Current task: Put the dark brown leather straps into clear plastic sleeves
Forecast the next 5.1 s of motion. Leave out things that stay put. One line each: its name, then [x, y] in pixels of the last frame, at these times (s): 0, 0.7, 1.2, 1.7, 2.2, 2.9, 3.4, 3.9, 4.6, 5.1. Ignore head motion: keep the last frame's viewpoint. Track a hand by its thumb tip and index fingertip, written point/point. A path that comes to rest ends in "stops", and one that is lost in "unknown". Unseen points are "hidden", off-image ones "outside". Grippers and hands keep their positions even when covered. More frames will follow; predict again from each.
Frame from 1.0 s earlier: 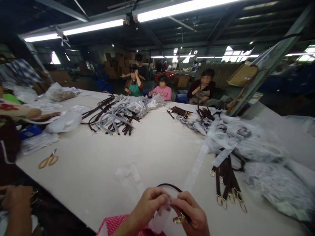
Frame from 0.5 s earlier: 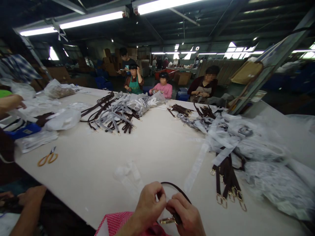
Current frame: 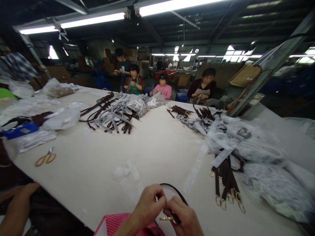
dark brown leather strap with gold clasp: [176, 190] [183, 203] [189, 207] [198, 222] outside [193, 229] [193, 228] [184, 209] [224, 229] [195, 203]
clear plastic sleeve: [162, 216] [171, 196] [167, 197] [168, 205] [176, 220] [170, 217] [170, 218] [167, 210] [163, 200] [159, 156]
left hand: [162, 201]/[163, 203] [168, 208]/[172, 190] [167, 208]/[170, 191] [171, 218]/[175, 199] [179, 212]/[180, 220] [176, 211]/[180, 217] [177, 208]/[177, 207] [183, 209]/[180, 209] [153, 217]/[153, 204] [151, 149]/[153, 150]
right hand: [167, 209]/[167, 215] [171, 195]/[171, 203] [189, 197]/[181, 205] [184, 205]/[186, 219] [184, 214]/[186, 228] [189, 215]/[188, 221] [192, 215]/[193, 220] [190, 219]/[183, 210] [202, 198]/[202, 202] [186, 175]/[185, 179]

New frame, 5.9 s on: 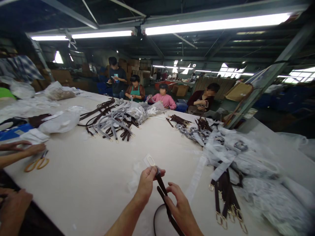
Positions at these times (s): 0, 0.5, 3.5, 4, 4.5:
dark brown leather strap with gold clasp: [166, 200] [161, 197] [166, 199] [170, 204] [173, 209]
clear plastic sleeve: [140, 167] [139, 159] [139, 167] [139, 174] [139, 181]
left hand: [158, 166]/[161, 171] [148, 159]/[150, 164] [152, 178]/[153, 189] [156, 189]/[157, 204] [159, 194]/[163, 209]
right hand: [166, 197]/[164, 191] [162, 216]/[158, 191] unknown

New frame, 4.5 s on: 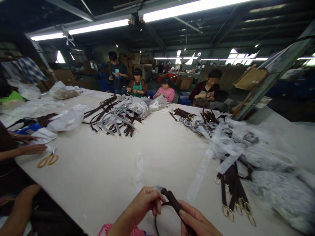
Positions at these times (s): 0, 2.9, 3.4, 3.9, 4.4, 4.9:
dark brown leather strap with gold clasp: [176, 204] hidden hidden [208, 227] [198, 231] outside
clear plastic sleeve: [140, 177] hidden hidden [170, 171] [166, 176] [166, 176]

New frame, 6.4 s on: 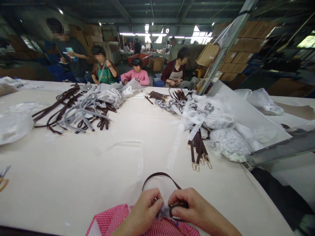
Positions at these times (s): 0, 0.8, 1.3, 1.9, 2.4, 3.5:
dark brown leather strap with gold clasp: [174, 207] [171, 204] [167, 198] [165, 195] [163, 194] [161, 189]
clear plastic sleeve: [141, 164] [140, 163] [140, 161] [139, 162] [140, 160] [139, 158]
left hand: [162, 201]/[159, 208] [164, 216]/[166, 213] [162, 207]/[165, 198] [160, 202]/[161, 196] [160, 199]/[161, 194] [155, 201]/[157, 178]
right hand: [178, 215]/[170, 215] [174, 209]/[172, 204] [169, 193]/[172, 201] [166, 192]/[168, 200] [160, 184]/[164, 197] [164, 189]/[168, 194]

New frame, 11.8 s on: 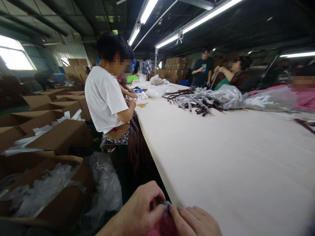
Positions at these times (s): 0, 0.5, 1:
clear plastic sleeve: [166, 206] [161, 210] [169, 201]
left hand: [160, 209]/[166, 208] [162, 201]/[163, 205] [167, 200]/[174, 209]

